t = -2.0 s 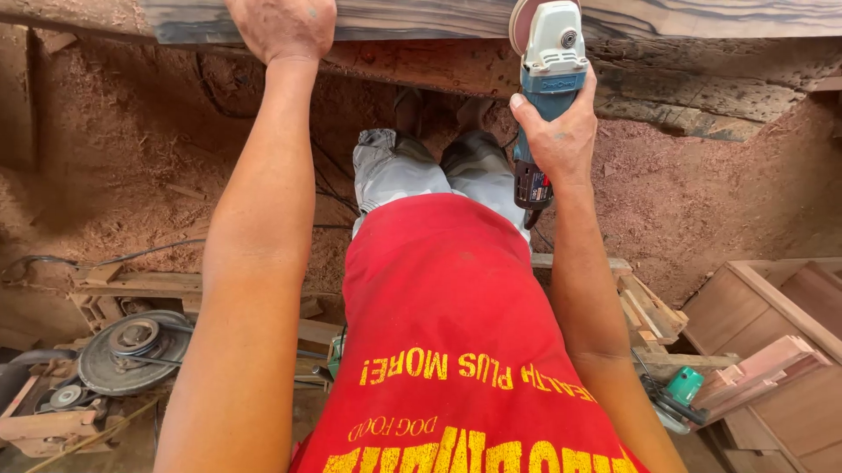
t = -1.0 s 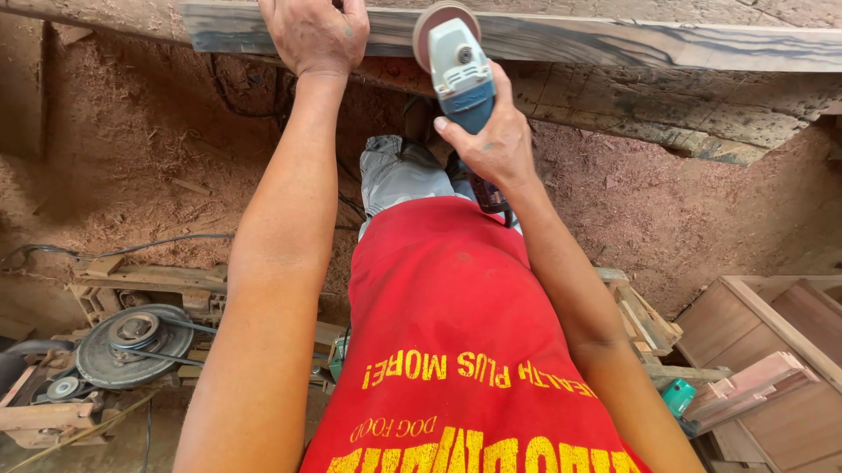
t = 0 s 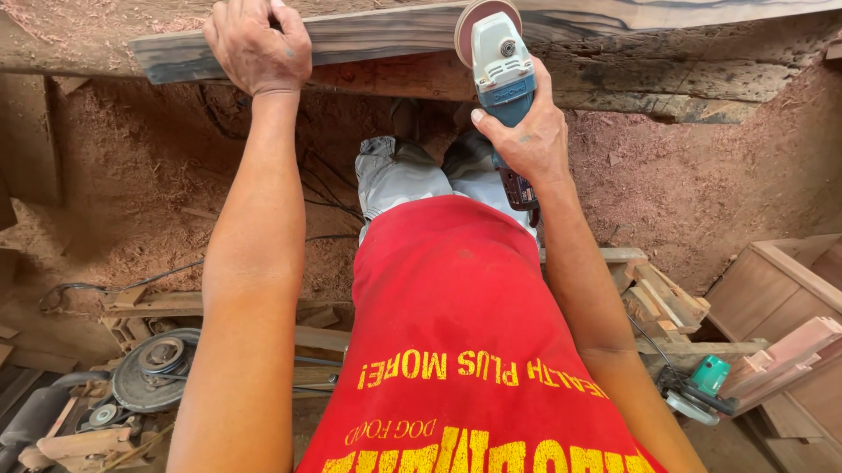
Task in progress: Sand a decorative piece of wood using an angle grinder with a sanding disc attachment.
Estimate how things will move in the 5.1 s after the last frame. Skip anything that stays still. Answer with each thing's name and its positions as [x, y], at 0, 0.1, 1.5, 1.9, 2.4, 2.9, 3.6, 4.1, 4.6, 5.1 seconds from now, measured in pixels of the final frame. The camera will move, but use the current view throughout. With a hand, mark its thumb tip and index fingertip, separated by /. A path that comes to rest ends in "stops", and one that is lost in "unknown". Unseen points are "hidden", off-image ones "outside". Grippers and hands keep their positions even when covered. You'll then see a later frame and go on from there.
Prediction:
blue and silver angle grinder: [507, 97] [514, 98] [635, 87] [602, 87] [559, 94] [598, 94] [643, 87] [641, 92] [593, 89] [526, 87]
long curved dark-striped wood piece: [533, 20] [540, 20] [570, 20] [548, 24] [574, 25] [538, 21] [571, 19] [565, 23] [539, 24] [482, 26]
right hand: [479, 115]/[529, 53] [487, 116]/[538, 55] [610, 90]/[652, 62] [571, 91]/[634, 50] [531, 107]/[594, 52] [568, 103]/[632, 56] [620, 88]/[677, 58] [620, 92]/[665, 61] [565, 92]/[624, 55] [495, 97]/[555, 49]

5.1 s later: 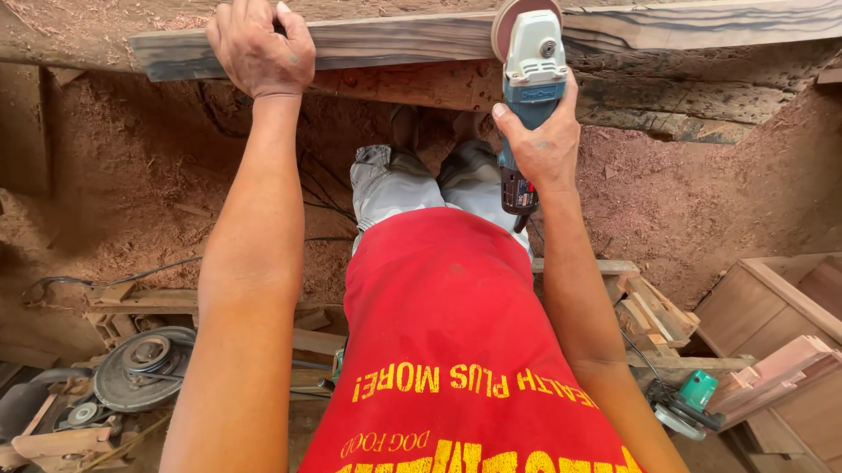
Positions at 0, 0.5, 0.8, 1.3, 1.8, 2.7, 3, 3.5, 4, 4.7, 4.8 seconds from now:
blue and silver angle grinder: [531, 100] [448, 105] [501, 104] [575, 103] [664, 102] [586, 118] [560, 118] [520, 120] [457, 115] [602, 92] [627, 90]
long curved dark-striped wood piece: [489, 34] [513, 31] [535, 29] [531, 32] [581, 24] [534, 42] [508, 46] [470, 44] [552, 45] [551, 24] [568, 22]
left hand: [278, 6]/[277, 21] [281, 7]/[275, 21] [283, 8]/[277, 22] [284, 4]/[278, 20] [281, 4]/[279, 25] [289, 11]/[285, 32] [284, 4]/[280, 28] outside/[279, 26] outside/[291, 21] outside/[302, 13] outside/[301, 14]
right hand: [499, 109]/[564, 62] [428, 122]/[479, 57] [470, 118]/[528, 62] [542, 110]/[609, 70] [633, 99]/[693, 75] [557, 119]/[621, 83] [531, 122]/[593, 80] [491, 131]/[552, 82] [436, 139]/[494, 70] [570, 100]/[637, 58] [594, 95]/[662, 59]

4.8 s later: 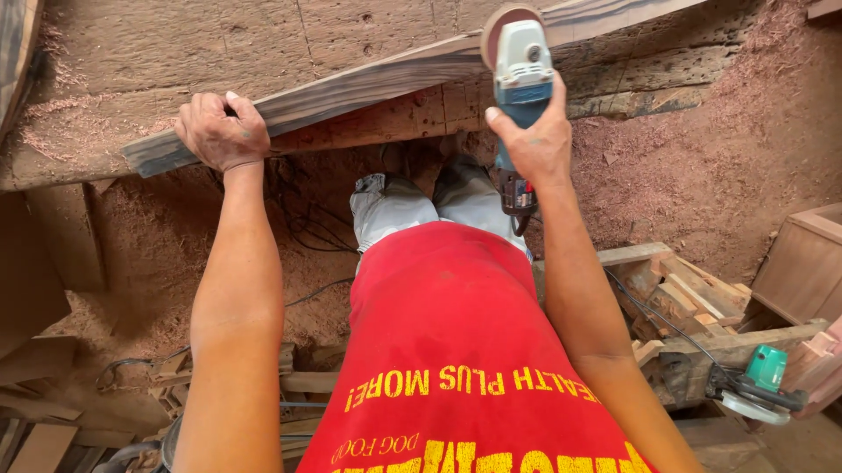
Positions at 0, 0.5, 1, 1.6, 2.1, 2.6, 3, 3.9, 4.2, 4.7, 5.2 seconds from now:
blue and silver angle grinder: [522, 102] [605, 100] [558, 88] [523, 96] [427, 115] [385, 131] [360, 135] [346, 136] [384, 114] [449, 112] [373, 132]
long curved dark-striped wood piece: [467, 55] [480, 50] [473, 38] [454, 50] [394, 67] [411, 63] [404, 65] [422, 68] [423, 63] [410, 60] [405, 65]
left hand: [231, 97]/[231, 111] [222, 103]/[220, 113] [260, 108]/[222, 97] [218, 145]/[187, 127] [191, 143]/[178, 118] [197, 132]/[178, 110] [194, 133]/[186, 105] [209, 127]/[184, 95] [198, 118]/[177, 88] [211, 119]/[173, 88] [212, 117]/[175, 87]
right hand: [491, 115]/[549, 67] [578, 99]/[621, 64] [532, 98]/[565, 65] [498, 97]/[531, 71] [403, 126]/[435, 95] [361, 144]/[392, 107] [337, 147]/[369, 104] [323, 153]/[362, 104] [358, 127]/[400, 84] [430, 117]/[466, 94] [349, 144]/[390, 102]

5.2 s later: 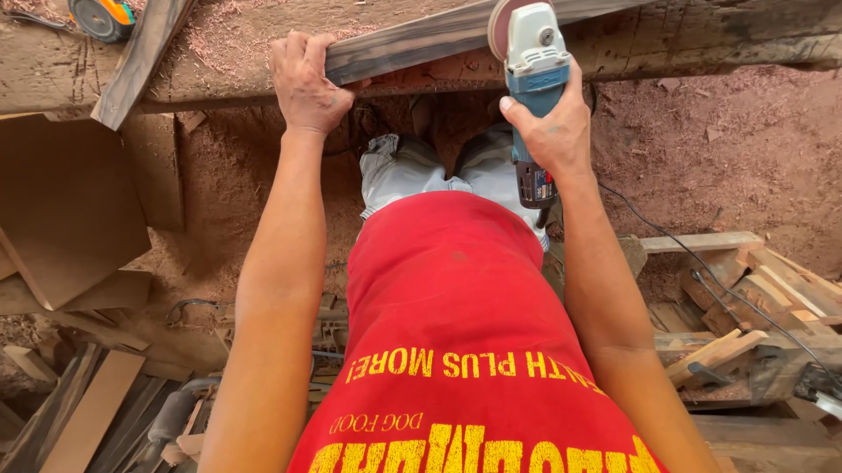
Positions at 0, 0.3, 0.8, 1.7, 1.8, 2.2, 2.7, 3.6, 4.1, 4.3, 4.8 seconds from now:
blue and silver angle grinder: [537, 87] [487, 95] [542, 61] [675, 33] [690, 26] [721, 17] [826, 21] [730, 157] [725, 145] [718, 97] outside
long curved dark-striped wood piece: [579, 5] [578, 6] outside outside outside outside outside outside outside outside outside
left hand: [357, 76]/[331, 43] [352, 71]/[331, 37] [358, 80]/[325, 42] [339, 85]/[315, 53] [347, 89]/[315, 54] [349, 91]/[312, 58] [357, 96]/[313, 55] [425, 24]/outside [425, 28]/outside [422, 41]/outside [423, 41]/[381, 17]
right hand: [509, 101]/[561, 50] [466, 112]/[518, 50] [514, 81]/[571, 22] [638, 48]/outside [654, 43]/outside [686, 30]/outside [801, 12]/outside [717, 146]/[757, 139] [709, 139]/[757, 126] [693, 97]/[753, 67] [677, 1]/outside

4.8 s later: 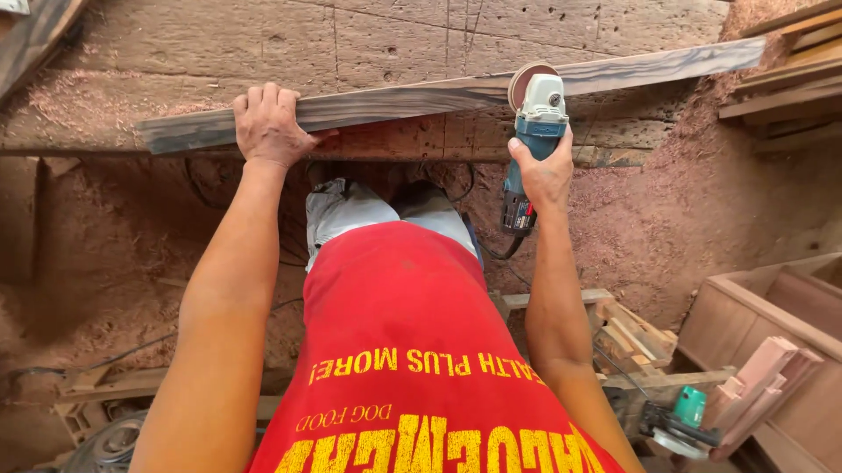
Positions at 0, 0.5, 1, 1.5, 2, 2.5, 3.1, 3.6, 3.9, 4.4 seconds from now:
blue and silver angle grinder: [535, 137] [524, 133] [443, 143] [516, 137] [610, 182] [544, 262] [507, 207] [625, 155] [629, 143] [632, 139]
long curved dark-striped wood piece: [480, 92] [478, 92] [478, 91] [474, 93] [476, 84] [349, 112] [271, 92] [277, 102] [278, 108] [304, 110]
left hand: [331, 128]/[295, 102] [326, 126]/[301, 109] [334, 122]/[304, 99] [331, 124]/[296, 103] [308, 138]/[269, 103] [144, 138]/[125, 100] [302, 102]/[269, 65] [293, 124]/[258, 88] [280, 126]/[241, 75] [296, 124]/[289, 93]
right hand: [514, 141]/[553, 115] [500, 139]/[540, 111] [424, 158]/[466, 112] [491, 147]/[544, 113] [600, 174]/[614, 170] [530, 249]/[551, 246] [490, 203]/[520, 189] [604, 160]/[630, 139] [611, 144]/[634, 124] [618, 138]/[635, 118]

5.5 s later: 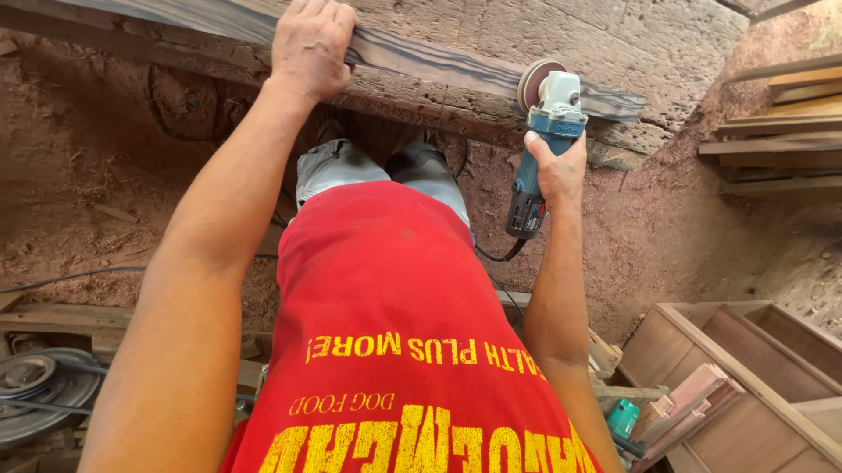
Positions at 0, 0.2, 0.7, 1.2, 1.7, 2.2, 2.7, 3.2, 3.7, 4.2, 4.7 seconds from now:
blue and silver angle grinder: [550, 137] [533, 132] [482, 120] [516, 127] [585, 142] [506, 115] [476, 102] [487, 111] [505, 117] [543, 135] [483, 122]
long curved dark-striped wood piece: [355, 43] [348, 42] [346, 40] [342, 39] [341, 37] [343, 37] [341, 37] [339, 36] [343, 32] [342, 38] [346, 32]
left hand: [335, 47]/[343, 29] [332, 47]/[343, 28] [328, 44]/[338, 21] [323, 45]/[335, 22] [321, 38]/[334, 17] [323, 41]/[335, 19] [322, 41]/[333, 15] [325, 42]/[331, 17] [318, 37]/[331, 9] stops
right hand: [530, 135]/[554, 117] [512, 134]/[537, 116] [459, 127]/[494, 105] [493, 131]/[524, 113] [572, 139]/[591, 133] [483, 117]/[513, 100] [451, 111]/[493, 83] [465, 117]/[494, 97] [483, 121]/[514, 103] [526, 138]/[553, 125] [459, 127]/[492, 110]

